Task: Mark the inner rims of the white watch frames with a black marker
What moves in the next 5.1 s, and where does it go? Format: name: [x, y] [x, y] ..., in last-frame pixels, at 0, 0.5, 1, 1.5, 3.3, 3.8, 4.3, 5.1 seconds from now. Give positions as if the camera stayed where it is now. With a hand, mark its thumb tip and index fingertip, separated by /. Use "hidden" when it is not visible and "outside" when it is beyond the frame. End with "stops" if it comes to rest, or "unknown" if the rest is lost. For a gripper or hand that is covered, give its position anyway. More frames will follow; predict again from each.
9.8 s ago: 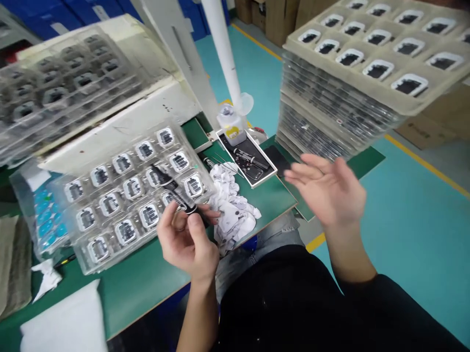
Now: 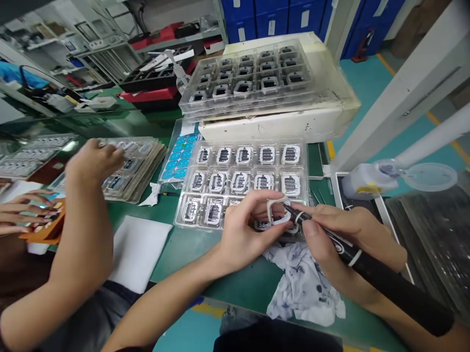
black marker pen: [367, 267] [362, 266] [360, 262] [358, 259] [356, 263] [355, 263] [355, 266] [354, 270]
right hand: [261, 223]/[268, 223] [262, 223]/[262, 223] [260, 222]/[265, 221] [259, 221]/[259, 227] [264, 220]/[258, 223] [262, 220]/[259, 226] [265, 218]/[261, 223] [262, 218]/[259, 227]

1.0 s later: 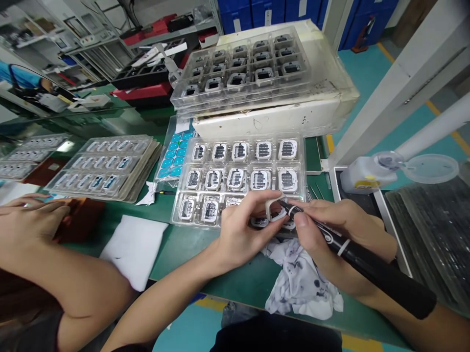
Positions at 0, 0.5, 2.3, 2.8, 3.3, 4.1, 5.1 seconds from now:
black marker pen: [358, 256] [355, 254] [354, 258] [352, 258] [353, 261] [351, 265] hidden
left hand: [249, 217]/[244, 194] [248, 216]/[244, 196] [250, 219]/[244, 195] [251, 219]/[245, 195] [248, 219]/[244, 195] [245, 219]/[243, 198] [254, 227]/[241, 194]

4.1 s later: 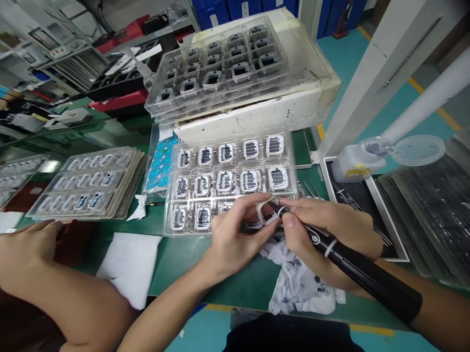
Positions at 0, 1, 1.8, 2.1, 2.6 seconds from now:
black marker pen: [345, 258] hidden [354, 249] stops
left hand: [239, 218]/[234, 197] [248, 225]/[231, 194] [244, 218]/[233, 196] stops

